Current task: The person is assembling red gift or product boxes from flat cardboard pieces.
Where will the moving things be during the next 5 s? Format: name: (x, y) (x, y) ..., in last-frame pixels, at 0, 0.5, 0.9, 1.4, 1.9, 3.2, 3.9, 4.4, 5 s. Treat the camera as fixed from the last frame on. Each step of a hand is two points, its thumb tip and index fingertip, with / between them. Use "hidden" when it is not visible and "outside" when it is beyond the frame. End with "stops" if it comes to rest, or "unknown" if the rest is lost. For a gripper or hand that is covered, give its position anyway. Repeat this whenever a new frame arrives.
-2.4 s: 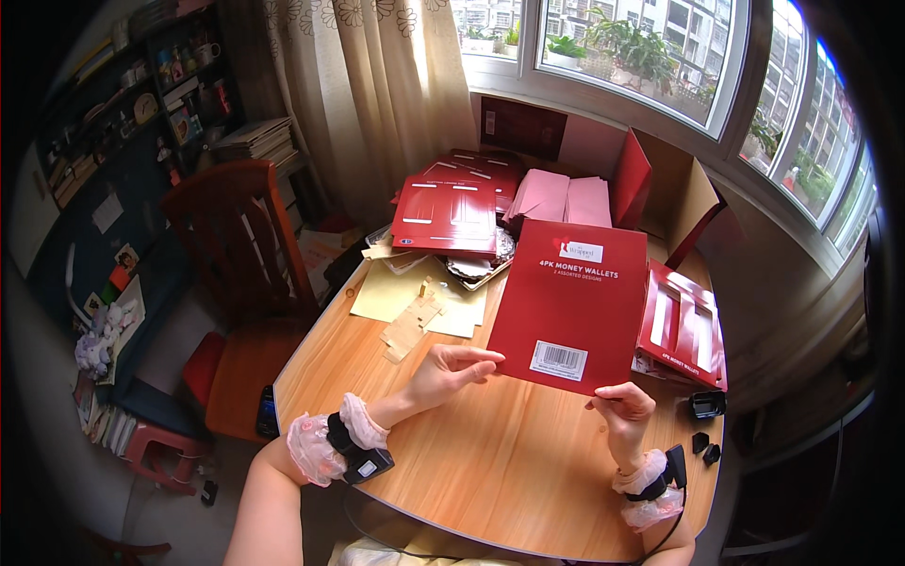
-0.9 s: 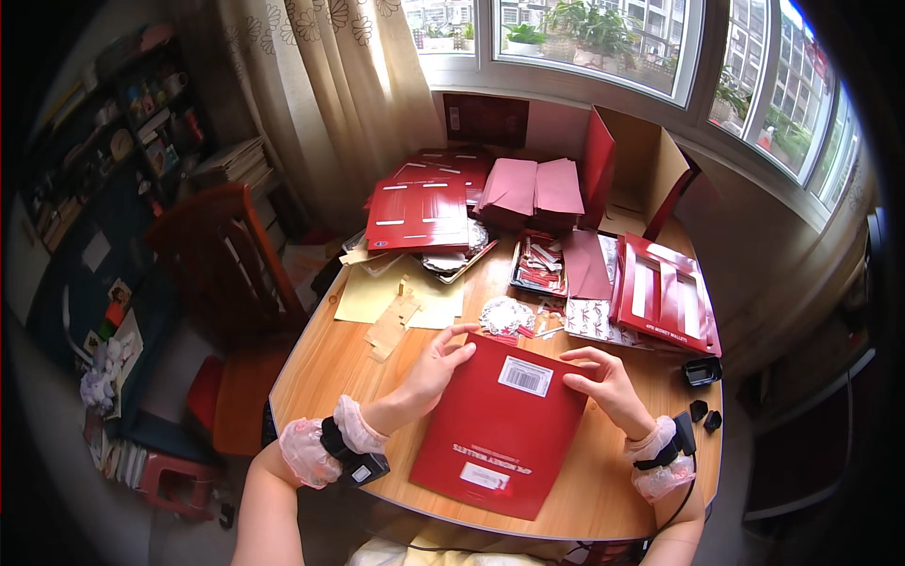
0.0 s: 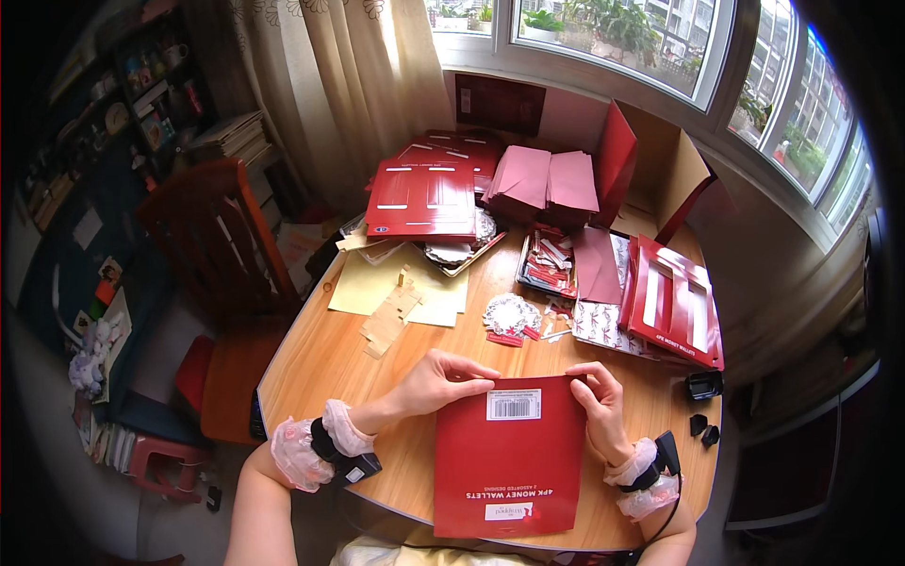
red money wallet package with barcode: (509, 457) (509, 463) (520, 458) hidden hidden (526, 467) stops
yellow sticker backing sheet: (371, 282) (371, 282) (371, 282) (369, 283) (374, 290) (382, 303) stops
left hand: (488, 385)/(496, 377) (490, 386)/(499, 381) (435, 325)/(441, 325) (371, 305)/(359, 282) (375, 322)/(366, 308) (348, 303)/(349, 305) (344, 307)/(349, 304) (341, 300)/(341, 300) (332, 296)/(331, 294)

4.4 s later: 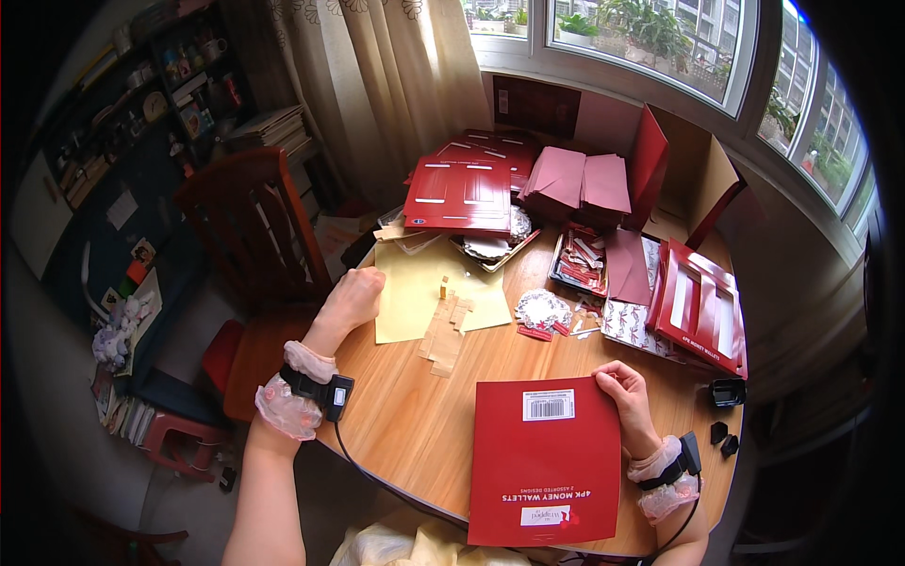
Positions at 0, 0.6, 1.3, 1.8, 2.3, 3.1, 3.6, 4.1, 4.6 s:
small clear round sticker: hidden hidden hidden hidden (386, 275) (562, 393) (567, 395) (580, 389) (577, 398)
left hand: (375, 288)/(375, 288) (366, 283)/(365, 282) (374, 292)/(374, 293) (372, 284)/(369, 284) (388, 275)/(386, 270) (540, 395)/(550, 385) (540, 405)/(549, 396) (523, 364)/(523, 355) (524, 416)/(517, 374)

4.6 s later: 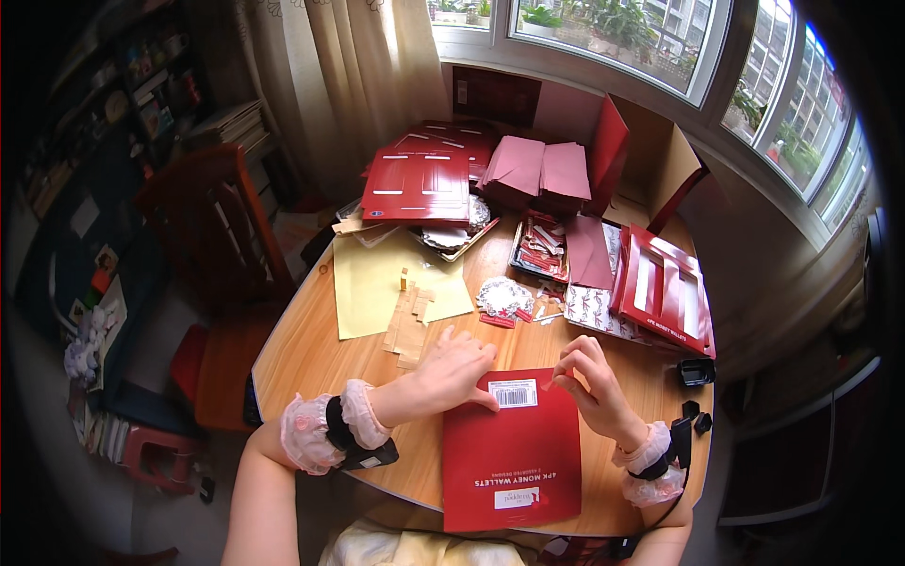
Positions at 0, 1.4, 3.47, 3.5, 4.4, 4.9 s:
small clear round sticker: (546, 383) (529, 377) (521, 376) (521, 377) (521, 373) (523, 369)
left hand: (494, 404)/(484, 363) (517, 391)/(522, 380) (515, 379)/(517, 376) (516, 379)/(517, 376) (509, 371)/(510, 368) (506, 377)/(513, 363)
right hand: (556, 382)/(562, 376) (536, 372)/(540, 364) (532, 375)/(537, 366) (532, 375)/(537, 366) (530, 368)/(535, 358) (533, 362)/(543, 358)

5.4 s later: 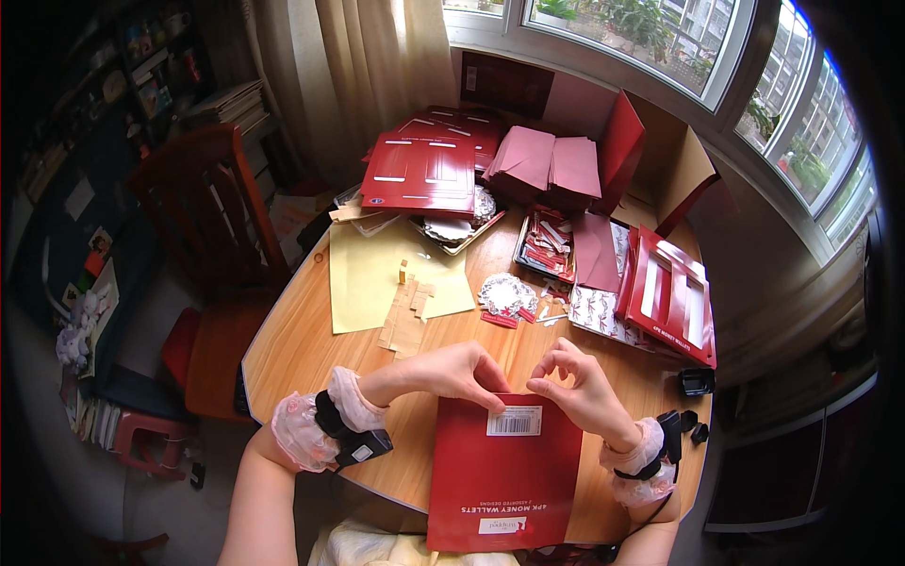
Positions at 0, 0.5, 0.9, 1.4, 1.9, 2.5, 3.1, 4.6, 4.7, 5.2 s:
left hand: (500, 411)/(507, 396) (503, 399)/(507, 394) (506, 400)/(510, 394) (510, 394)/(509, 394) (511, 393)/(505, 395) (511, 389)/(505, 393) (511, 394)/(506, 396) (516, 391)/(508, 391) (515, 395)/(507, 394) (502, 407)/(506, 404)
right hand: (531, 385)/(540, 380) (525, 389)/(534, 383) (525, 387)/(535, 381) (526, 385)/(535, 380) (527, 385)/(536, 378) (532, 380)/(536, 379) (528, 389)/(531, 385) (526, 398)/(533, 396) stops

